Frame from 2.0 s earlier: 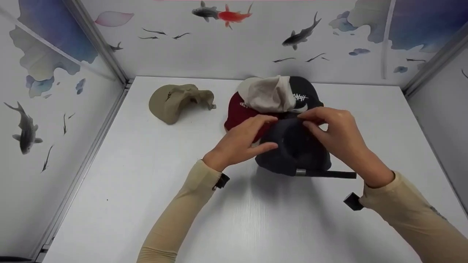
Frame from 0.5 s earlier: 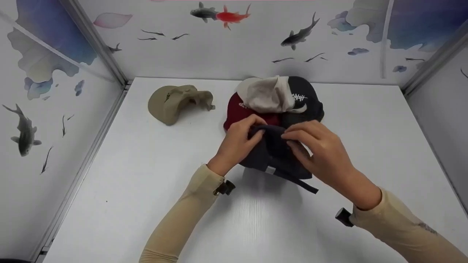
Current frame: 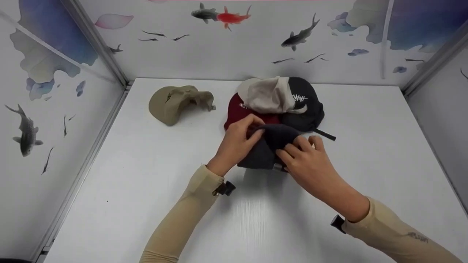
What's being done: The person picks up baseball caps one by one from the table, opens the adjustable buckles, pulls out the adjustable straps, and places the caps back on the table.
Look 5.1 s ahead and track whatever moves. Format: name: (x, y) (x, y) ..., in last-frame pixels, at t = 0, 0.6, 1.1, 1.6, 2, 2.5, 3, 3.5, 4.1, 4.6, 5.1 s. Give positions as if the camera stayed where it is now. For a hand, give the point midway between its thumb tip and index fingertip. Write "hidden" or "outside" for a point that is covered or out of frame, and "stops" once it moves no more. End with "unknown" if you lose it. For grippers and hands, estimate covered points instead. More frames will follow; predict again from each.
dark navy baseball cap: (269, 146) (271, 141) (280, 135) (280, 141) (280, 143) (279, 142) stops
left hand: (268, 128) (264, 123) (278, 138) (280, 143) (276, 140) (276, 138) (281, 146) (277, 146) (273, 147) stops
right hand: (286, 156) (288, 153) (295, 144) (295, 142) (289, 142) (287, 147) (286, 147) (284, 148) (281, 151) stops

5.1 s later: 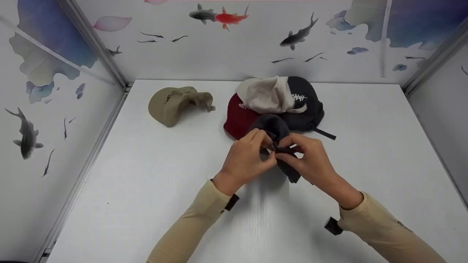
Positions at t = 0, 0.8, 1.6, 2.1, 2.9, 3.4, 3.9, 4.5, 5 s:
dark navy baseball cap: (276, 140) (276, 141) (277, 142) (277, 142) (276, 139) (275, 137) (277, 132) (274, 129) (274, 129)
left hand: (273, 150) (273, 151) (274, 152) (271, 150) (264, 146) (264, 147) (268, 147) (275, 150) (273, 144)

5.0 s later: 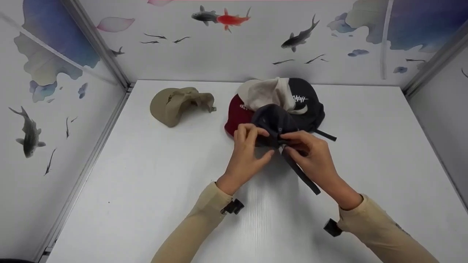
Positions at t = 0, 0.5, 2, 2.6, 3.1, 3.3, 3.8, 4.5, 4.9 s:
left hand: (274, 144) (278, 143) (271, 144) (263, 142) (258, 140) (257, 139) (270, 141) (276, 144) (278, 151)

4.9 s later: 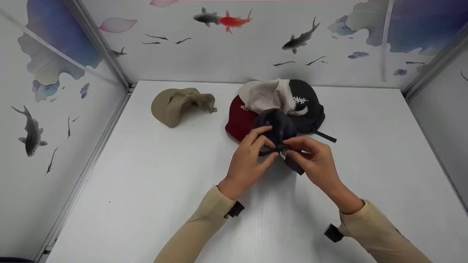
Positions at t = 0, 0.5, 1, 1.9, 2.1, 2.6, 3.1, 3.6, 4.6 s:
dark navy baseball cap: (276, 133) (276, 132) (276, 132) (274, 132) (274, 132) (273, 135) (277, 142) (287, 140) (302, 150)
left hand: (278, 152) (273, 150) (262, 145) (255, 142) (249, 138) (263, 144) (262, 139) (268, 142) (267, 178)
right hand: (289, 149) (291, 149) (295, 148) (297, 148) (304, 146) (296, 148) (290, 135) (287, 119) (310, 130)

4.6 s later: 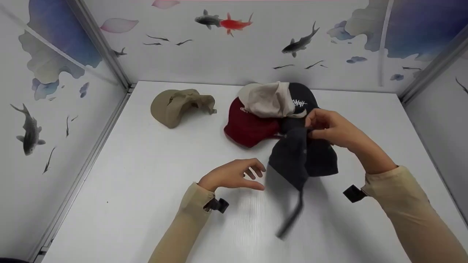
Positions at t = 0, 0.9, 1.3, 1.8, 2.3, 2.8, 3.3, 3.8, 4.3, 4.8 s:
dark navy baseball cap: (301, 152) (352, 116) (350, 127) (349, 119) (349, 112) (349, 110) (349, 108) (349, 107) (354, 107) (354, 107)
cream baseball cap: (268, 99) (268, 99) (268, 99) (268, 99) (268, 99) (268, 99) (269, 99) (269, 99) (275, 94) (283, 88)
left hand: (266, 180) (264, 180) (264, 180) (269, 158) (276, 123) (280, 98) (289, 94) (283, 95) (279, 85) (282, 75)
right hand: (310, 132) (374, 99) (365, 125) (365, 117) (364, 115) unknown

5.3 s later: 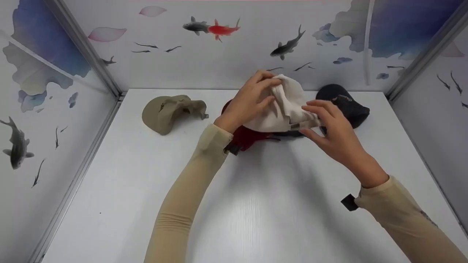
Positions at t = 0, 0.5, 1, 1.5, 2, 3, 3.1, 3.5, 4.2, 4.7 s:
cream baseball cap: (282, 106) (281, 129) (279, 141) (277, 147) (272, 153) (267, 145) (266, 144) (265, 143) stops
left hand: (281, 91) (285, 117) (284, 132) (283, 137) (277, 142) (277, 170) (277, 169) (277, 163) (276, 158) (273, 157)
right hand: (305, 120) (298, 149) (298, 161) (300, 166) (295, 167) (287, 161) (287, 160) (284, 158) stops

